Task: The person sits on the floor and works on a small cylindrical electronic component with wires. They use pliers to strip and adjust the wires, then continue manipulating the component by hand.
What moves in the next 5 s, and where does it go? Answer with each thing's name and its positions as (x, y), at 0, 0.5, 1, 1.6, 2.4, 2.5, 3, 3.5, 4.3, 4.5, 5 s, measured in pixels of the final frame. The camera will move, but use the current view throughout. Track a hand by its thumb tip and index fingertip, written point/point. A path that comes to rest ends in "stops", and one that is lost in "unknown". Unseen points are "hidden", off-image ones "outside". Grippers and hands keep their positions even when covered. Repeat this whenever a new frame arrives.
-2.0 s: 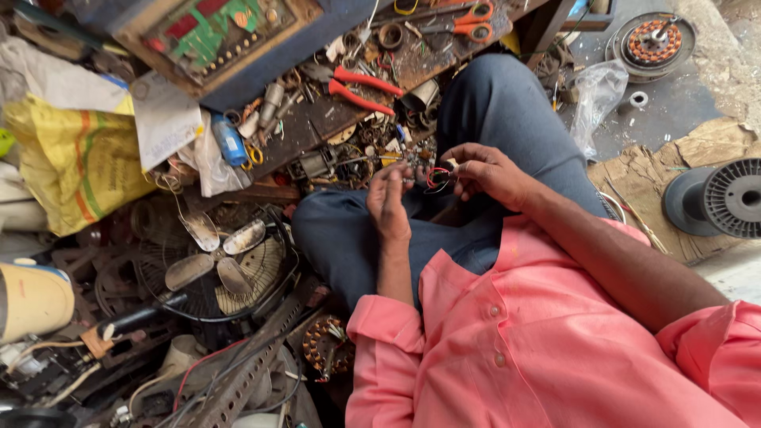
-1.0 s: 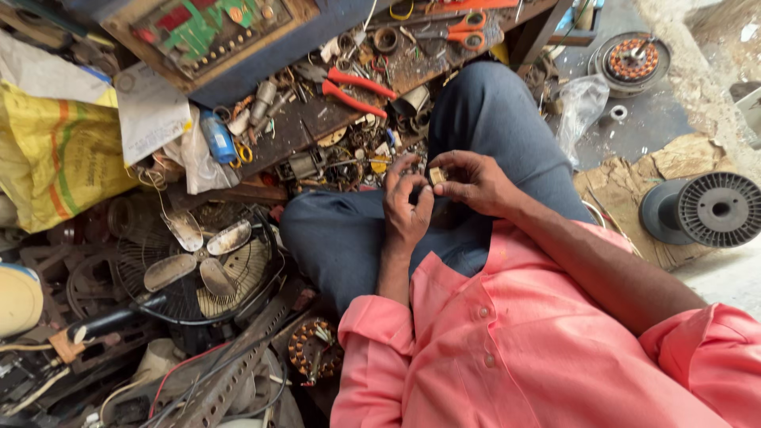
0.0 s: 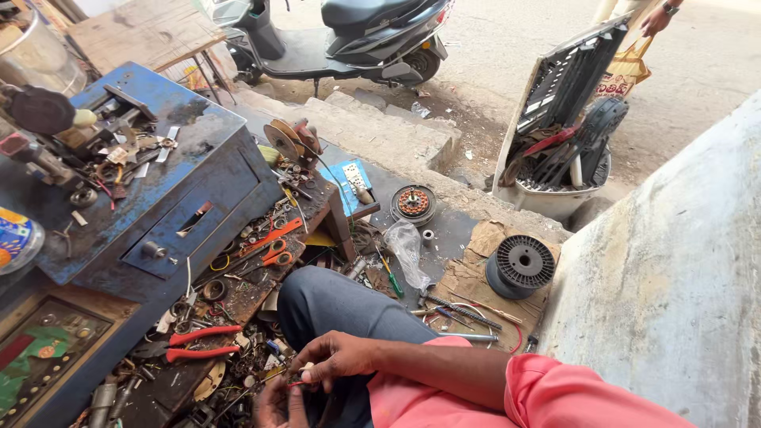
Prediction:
small round metal component with red, green and black wires: (297, 382) (315, 394) (346, 386) (352, 386) (356, 366) (361, 367) (381, 364) (380, 361) (375, 366) (376, 365) (368, 360)
left hand: (295, 371)/(280, 362) (320, 408)/(309, 403) (338, 372)/(339, 357) (350, 365)/(349, 351) (348, 364)/(338, 348) (353, 389)/(341, 370) (359, 374)/(342, 355) (393, 381)/(356, 353) (386, 376)/(356, 361) (390, 374)/(354, 358) (383, 375)/(354, 353)
right hand: (286, 382)/(273, 376) (324, 376)/(311, 361) (371, 409)/(353, 380) (378, 386)/(366, 360) (387, 365)/(368, 336) (399, 368)/(383, 349) (399, 354)/(395, 357) (399, 353)/(394, 352) (394, 373)/(386, 362) (398, 369)/(389, 363) (395, 364)/(386, 345)

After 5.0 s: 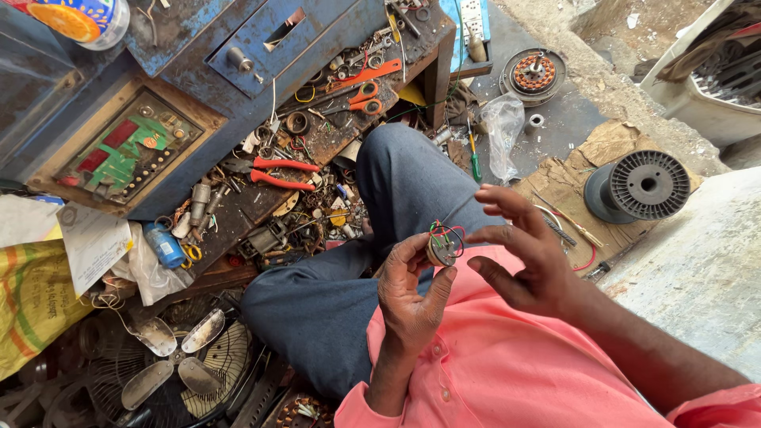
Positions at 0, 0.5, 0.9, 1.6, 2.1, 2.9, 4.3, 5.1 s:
small round metal component with red, green and black wires: (442, 248) (447, 248) (434, 246) (460, 242) (438, 246) (464, 252) (451, 250) (458, 251)
left hand: (454, 268)/(429, 237) (456, 267)/(433, 241) (435, 259)/(427, 223) (464, 262)/(447, 234) (443, 265)/(430, 226) (453, 262)/(461, 234) (432, 257)/(440, 224) (431, 253)/(452, 228)
right hand: (472, 264)/(470, 243) (463, 268)/(460, 255) (461, 268)/(456, 257) (477, 252)/(477, 234) (509, 229)/(497, 213) (481, 263)/(474, 237) (451, 252)/(442, 242) (455, 249)/(448, 241)

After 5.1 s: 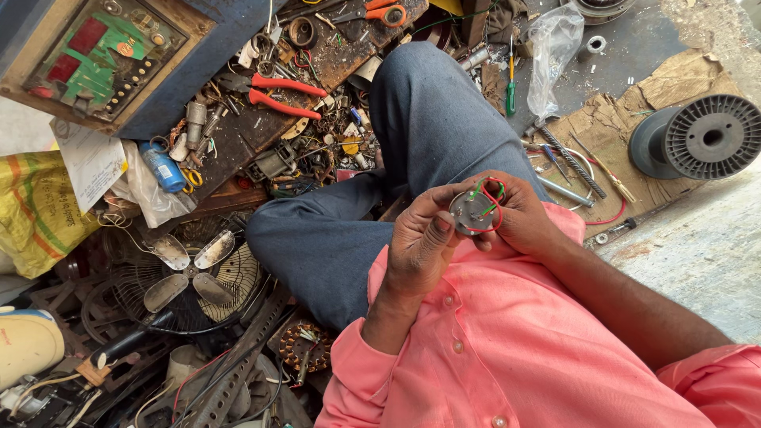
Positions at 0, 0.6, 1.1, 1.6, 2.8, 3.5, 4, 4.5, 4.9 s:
small round metal component with red, green and black wires: (473, 212) (475, 210) (463, 197) (469, 198) (224, 140) (225, 136) (230, 126) (413, 237) (444, 255)
left hand: (441, 218)/(470, 189) (446, 219)/(474, 190) (472, 219)/(453, 183) (484, 221)/(459, 188) (235, 127)/(179, 118) (329, 166)/(314, 155) (238, 118)/(207, 96) (373, 268)/(399, 218) (424, 276)/(437, 230)
right hand: (470, 206)/(464, 196) (474, 208)/(469, 195) (508, 213)/(509, 200) (490, 219)/(489, 206) (478, 193)/(467, 196) (461, 183)/(447, 181) (362, 185)/(361, 184) (435, 202)/(419, 189) (470, 260)/(465, 249)

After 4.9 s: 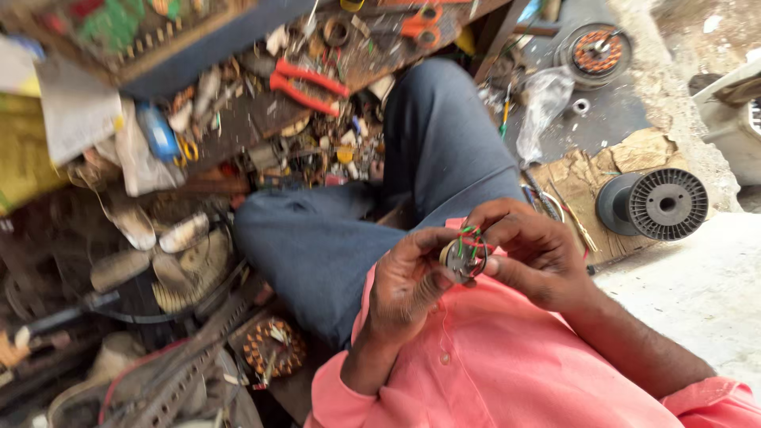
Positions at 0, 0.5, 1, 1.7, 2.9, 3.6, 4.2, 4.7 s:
small round metal component with red, green and black wires: (465, 258) (455, 240) (480, 227) (550, 223) (442, 244) (450, 242) (430, 256) (428, 258)
left hand: (446, 275)/(458, 234) (452, 261)/(447, 215) (473, 246)/(474, 207) (530, 248)/(516, 190) (439, 265)/(436, 252) (418, 248)/(440, 267) (419, 286)/(418, 206) (436, 290)/(413, 232)
right hand: (488, 266)/(482, 256) (492, 252)/(491, 229) (519, 226)/(515, 217) (568, 263)/(579, 184) (463, 279)/(429, 223) (463, 282)/(430, 224) (442, 290)/(431, 218) (457, 266)/(456, 253)

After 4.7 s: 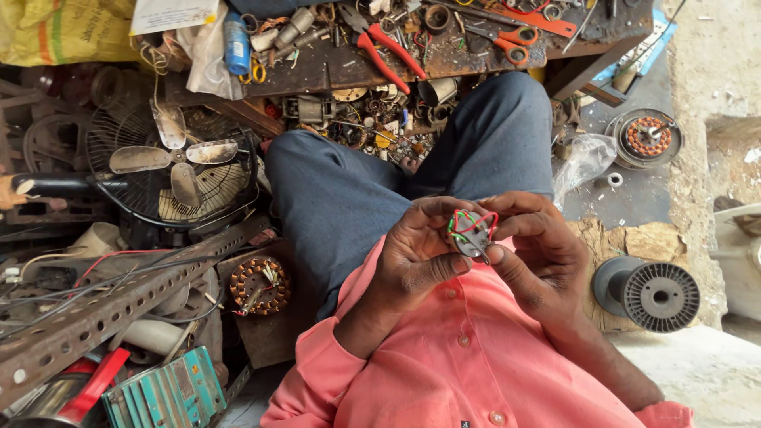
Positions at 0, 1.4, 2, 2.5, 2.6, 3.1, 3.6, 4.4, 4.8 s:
small round metal component with red, green and black wires: (470, 234) (477, 245) (489, 227) (487, 233) (488, 234) (486, 238) (485, 243) (489, 244) (493, 245)
left hand: (466, 265)/(463, 207) (444, 224)/(478, 222) (462, 232)/(479, 209) (474, 253)/(481, 236) (474, 245)/(470, 232) (460, 239)/(460, 225) (458, 225)/(461, 222) (469, 232)/(457, 209) (447, 225)/(441, 194)
right hand: (492, 251)/(496, 239) (473, 272)/(480, 215) (483, 255)/(501, 205) (476, 261)/(497, 210) (477, 264)/(494, 209) (483, 270)/(493, 213) (489, 274)/(487, 230) (497, 271)/(481, 235) (525, 263)/(478, 230)

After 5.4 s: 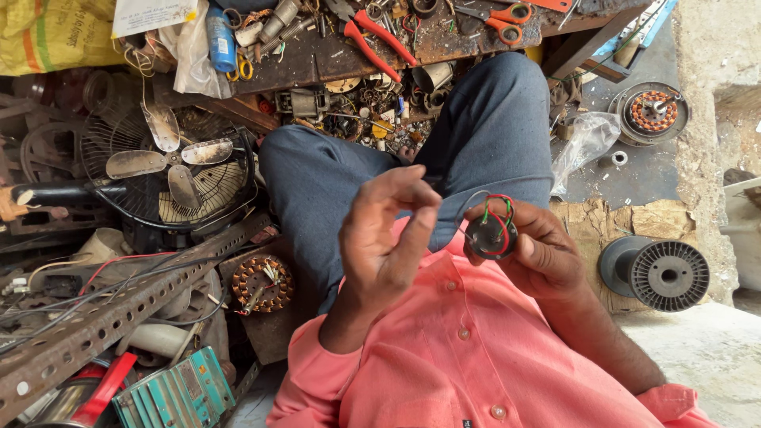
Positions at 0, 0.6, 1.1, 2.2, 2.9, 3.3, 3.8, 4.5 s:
small round metal component with red, green and black wires: (490, 235) (490, 230) (482, 235) (445, 209) (434, 236) (443, 241) (456, 247) (456, 239)
left hand: (431, 208)/(418, 169) (489, 252)/(498, 240) (474, 239)/(467, 230) (449, 225)/(430, 181) (409, 256)/(431, 207) (429, 259)/(444, 209) (464, 273)/(451, 223) (458, 270)/(450, 213)
right hand: (529, 242)/(490, 210) (510, 252)/(488, 206) (502, 262)/(481, 209) (463, 217)/(445, 190) (481, 257)/(489, 232) (488, 294)/(508, 262) (475, 258)/(481, 236) (479, 259)/(481, 235)

